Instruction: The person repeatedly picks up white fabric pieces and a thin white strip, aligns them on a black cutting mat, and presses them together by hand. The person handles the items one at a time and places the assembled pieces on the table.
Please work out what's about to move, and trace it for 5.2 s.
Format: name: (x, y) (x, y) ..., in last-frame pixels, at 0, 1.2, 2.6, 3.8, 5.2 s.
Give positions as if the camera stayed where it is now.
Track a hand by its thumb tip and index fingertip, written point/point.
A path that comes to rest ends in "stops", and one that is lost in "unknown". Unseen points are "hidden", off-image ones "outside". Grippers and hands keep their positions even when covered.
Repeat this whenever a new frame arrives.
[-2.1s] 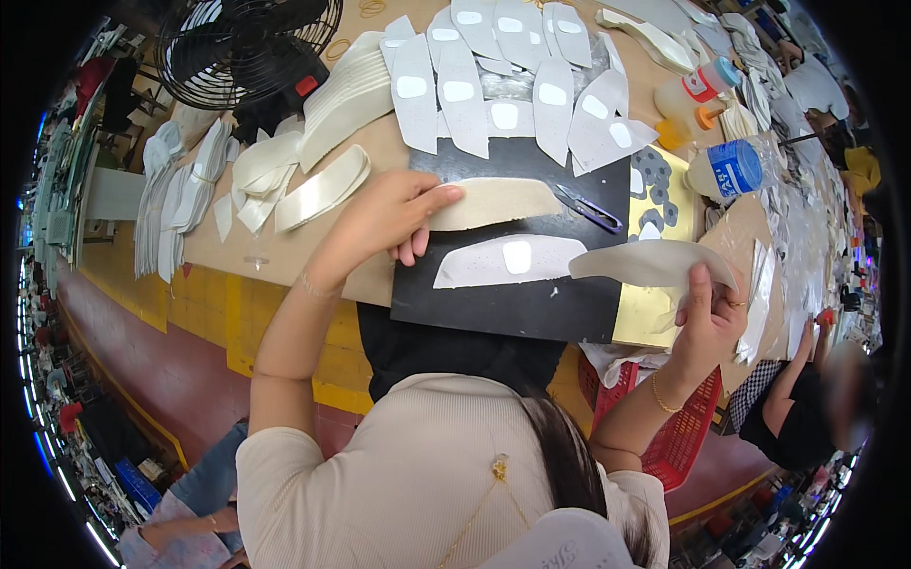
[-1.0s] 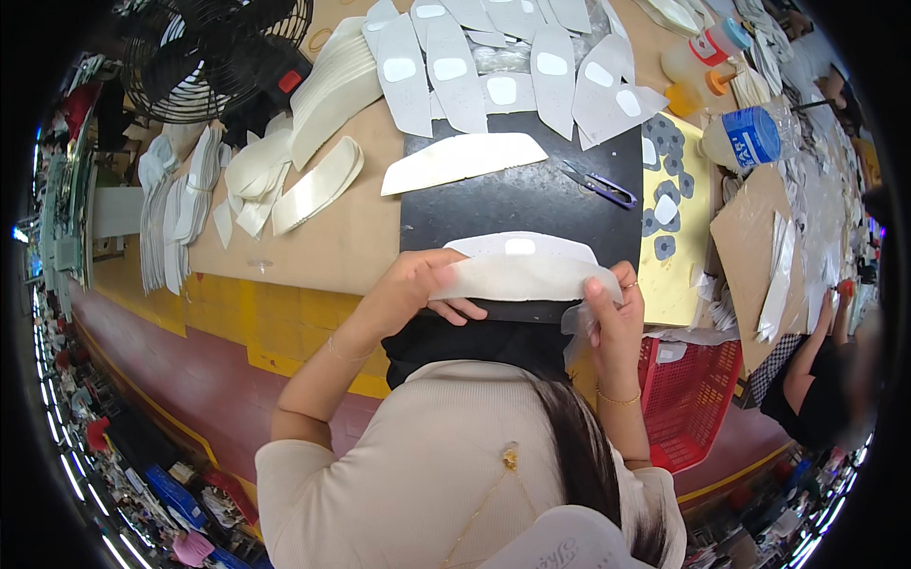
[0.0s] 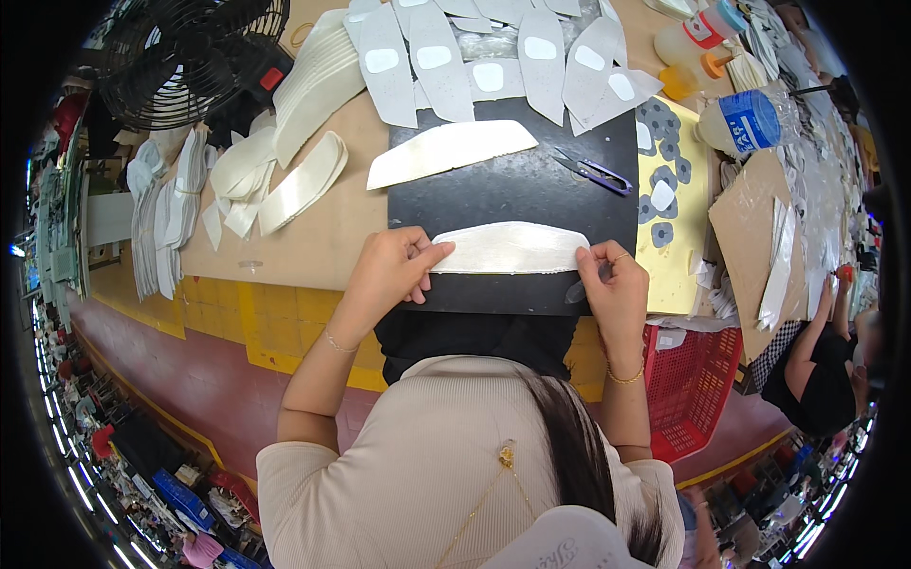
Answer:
cream curved strip: (451, 149) (451, 149) (451, 149) (448, 146) (490, 352)
cream curved strip: (510, 249) (511, 249) (512, 248) (777, 268) (777, 268)
white fabric piece with patch: (510, 242) (511, 246) (512, 245) (777, 268) (777, 268)
white fabric piece with patch: (541, 61) (541, 61) (541, 61) (541, 61) (516, 233)
left hand: (450, 244)/(428, 268) (423, 261)/(409, 249) (528, 292)/(538, 239) (508, 128)/(494, 108) (518, 217)/(516, 193)
right hand: (581, 252)/(590, 261) (607, 254)/(615, 221) (574, 256)/(584, 239) (506, 208)/(519, 183) (532, 352)/(528, 341)

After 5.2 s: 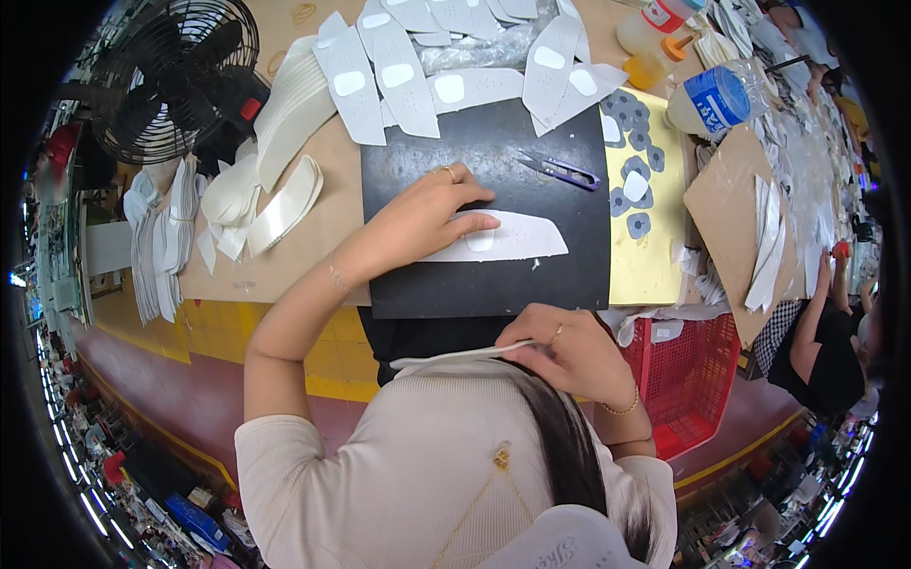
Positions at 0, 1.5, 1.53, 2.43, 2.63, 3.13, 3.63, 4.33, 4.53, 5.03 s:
cream curved strip: (470, 354) (491, 294) (492, 298) (482, 245) (483, 245) (483, 246) (501, 239) (488, 239) (491, 236) (501, 249)
left hand: (489, 222)/(487, 199) (389, 288)/(395, 275) (392, 293)/(399, 280) (419, 242)/(405, 262) (419, 244)/(406, 265) (423, 248)/(404, 266) (457, 284)/(458, 233) (470, 286)/(459, 225) (492, 270)/(477, 206) (514, 260)/(523, 213)
right hand: (510, 352)/(506, 341) (595, 283)/(593, 282) (591, 284)/(588, 281) (555, 235)/(562, 243) (556, 235)/(562, 243) (553, 236)/(565, 236) (443, 282)/(426, 228) (577, 259)/(582, 216) (630, 243)/(628, 220) (553, 242)/(570, 235)

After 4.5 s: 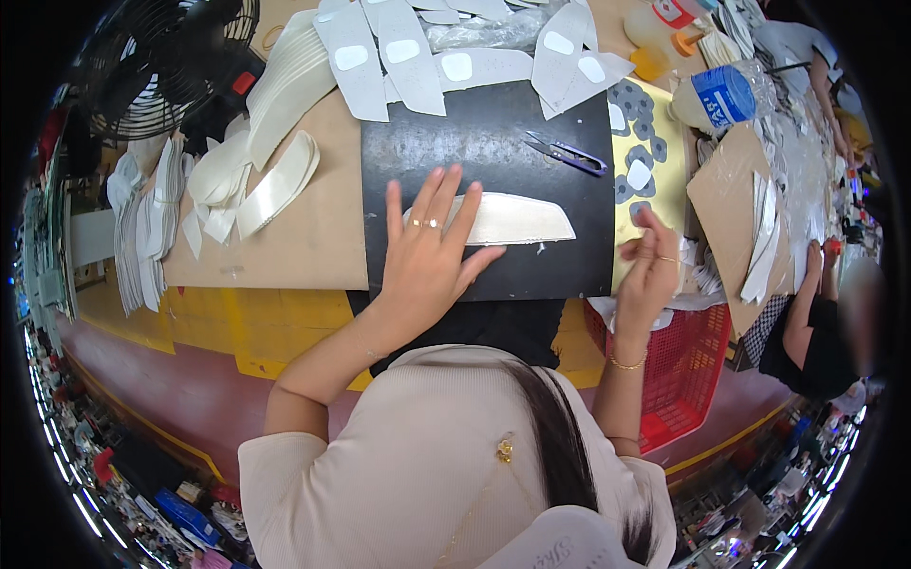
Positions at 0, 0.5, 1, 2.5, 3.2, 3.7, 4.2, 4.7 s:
cream curved strip: (492, 219) (502, 233) (524, 229) (549, 311) (556, 331) (711, 332) (623, 308) (521, 250)
white fabric piece with patch: (492, 216) (502, 230) (523, 223) (497, 179) (501, 249) (762, 242) stops
cream curved strip: hidden hidden hidden (497, 179) (497, 252) (762, 242) stops
left hand: (493, 254)/(480, 187) (517, 244)/(527, 195) (535, 239)/(530, 223) (482, 118)/(491, 132) (541, 235)/(530, 226) (533, 71)/(516, 61) (485, 40)/(470, 32) (522, 6)/outside
right hand: (633, 230)/(631, 207) (558, 226)/(575, 220) (549, 248)/(567, 239) (572, 361)/(579, 357) (548, 253)/(559, 240) (777, 297)/(767, 294) (711, 240)/(698, 229) (569, 208)/(577, 198)

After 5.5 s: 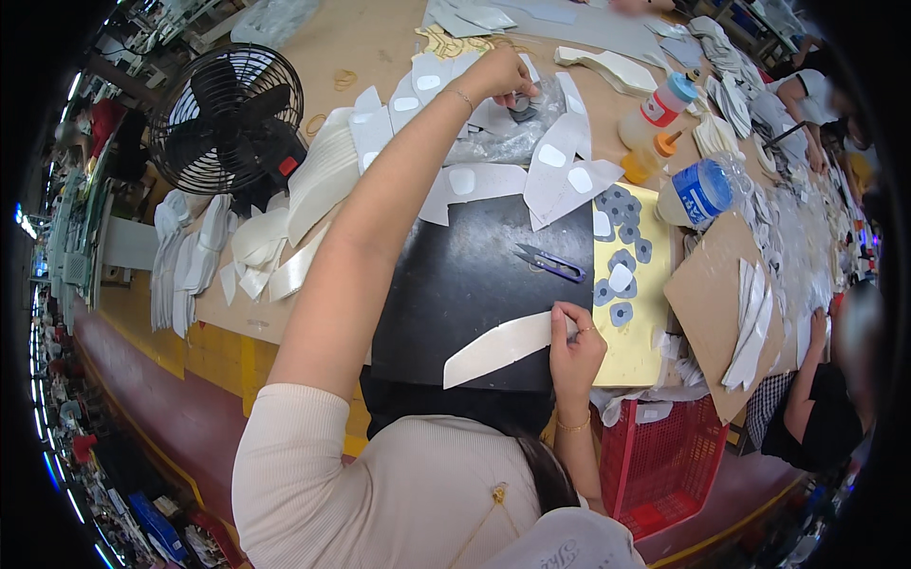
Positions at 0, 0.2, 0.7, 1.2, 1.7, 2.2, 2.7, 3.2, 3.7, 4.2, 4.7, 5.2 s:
cream curved strip: (505, 343) (503, 345) (500, 354) (451, 386) (461, 334) (464, 325) (464, 325) (459, 323) (476, 324) (475, 323) (499, 323) (484, 353)
white fabric piece with patch: (521, 68) (537, 74) (597, 183) (469, 325) (472, 311) (474, 321) (474, 323) (467, 323) (480, 324) (477, 322) (501, 314) (485, 340)
left hand: (536, 91)/(526, 86) (543, 74)/(534, 72) (495, 216)/(520, 197) (399, 338)/(416, 328) (417, 328)/(415, 341) (421, 321)/(409, 340) (421, 321)/(407, 341) (440, 357)/(435, 319) (453, 374)/(459, 321) (388, 354)/(368, 305) (499, 327)/(507, 290) (496, 352)/(507, 320)
right hand: (558, 311)/(559, 306) (558, 309)/(559, 306) (545, 343)/(546, 332) (535, 383)/(526, 372) (542, 332)/(544, 333) (540, 325)/(548, 331) (539, 326)/(549, 333) (477, 357)/(463, 309) (532, 360)/(527, 318) (553, 351)/(554, 311) (517, 338)/(538, 321) (523, 344)/(531, 332)

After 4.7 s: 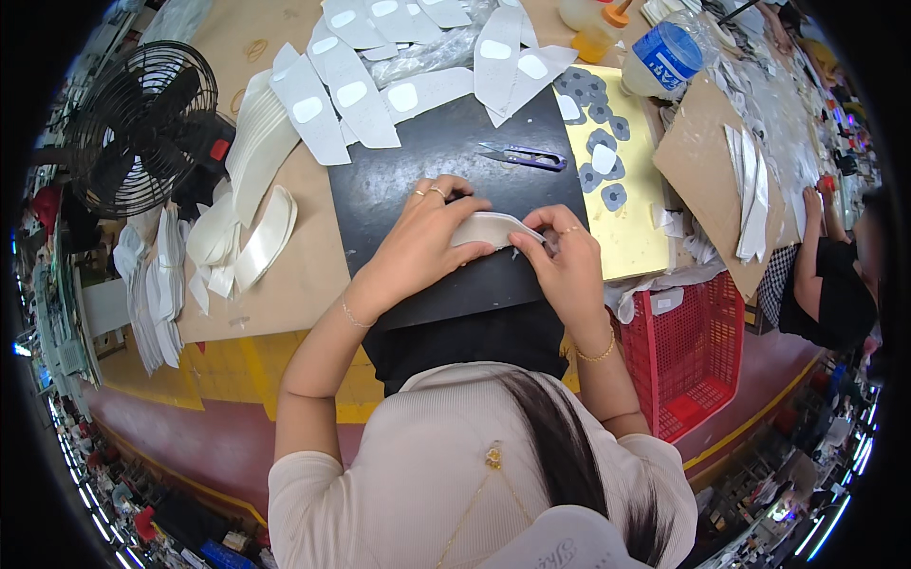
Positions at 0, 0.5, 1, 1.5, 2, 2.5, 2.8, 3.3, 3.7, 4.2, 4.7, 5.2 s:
cream curved strip: (484, 230) (475, 263) (469, 291) (497, 317) (515, 176) stops
white fabric piece with patch: (484, 225) (473, 254) (472, 283) (421, 223) (382, 245) (433, 240) (439, 242) (451, 234) (452, 226) (454, 224) (453, 222) (442, 242)
cream curved strip: hidden hidden hidden (418, 223) (376, 246) (429, 240) (438, 242) (446, 234) (446, 227) (447, 226) (447, 223) (437, 247)
left hand: (486, 239)/(483, 198) (490, 265)/(492, 226) (488, 248)/(502, 244) (373, 165)/(388, 168) (336, 198)/(354, 195) (408, 218)/(408, 207) (418, 216)/(420, 213) (445, 233)/(442, 201) (448, 243)/(442, 199) (448, 245)/(443, 201) (450, 247)/(444, 202) (428, 237)/(420, 207)
right hand: (508, 247)/(527, 223) (518, 248)/(523, 229) (518, 257)/(516, 258) (586, 352)/(598, 345) (558, 166)/(572, 130) (434, 233)/(434, 208) (435, 235)/(446, 211) (462, 212)/(462, 209) (457, 205)/(457, 207) (455, 210)/(457, 209) (454, 211)/(458, 209) (442, 227)/(447, 222)

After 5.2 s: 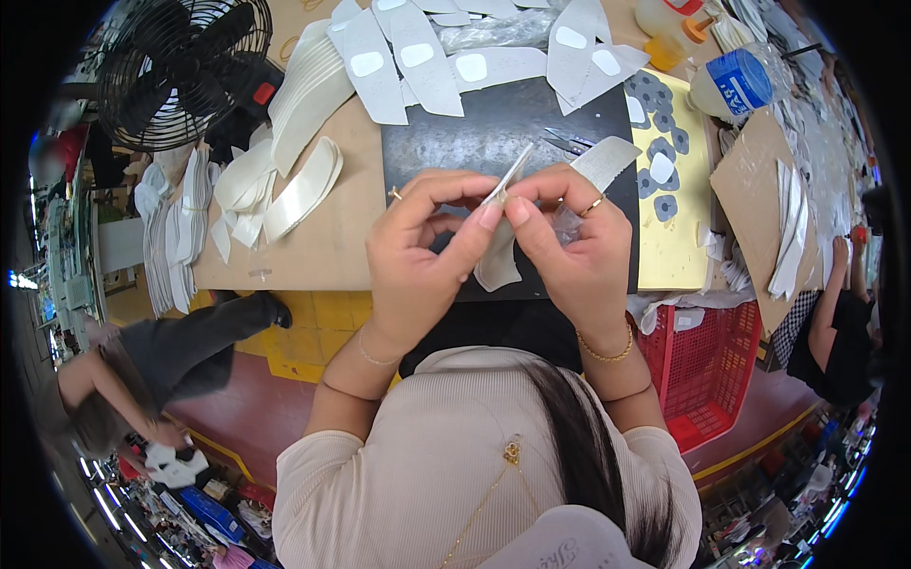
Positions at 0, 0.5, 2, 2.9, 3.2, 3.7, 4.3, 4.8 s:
white fabric piece with patch: (500, 220) (475, 196) (512, 277) (786, 222) stops
cream curved strip: (501, 225) (500, 207) (591, 333) (729, 312) (722, 328) (680, 293) (495, 248) (472, 206)
white fabric piece with patch: (605, 65) (605, 65) (605, 65) (613, 61) (635, 45) (499, 156) (462, 201) (467, 196)
left hand: (494, 213)/(491, 179) (443, 178)/(448, 165) (498, 196)/(499, 182) (619, 88)/(608, 72) (623, 37)/(615, 30) (465, 189)/(475, 164) (440, 254)/(447, 256) (411, 207)/(401, 228)
right hand: (510, 205)/(515, 200) (509, 220)/(515, 206) (567, 285)/(571, 282) (797, 296)/(796, 283) (793, 303)/(778, 290) (751, 256)/(743, 250) (576, 238)/(577, 224) (544, 198)/(553, 203)

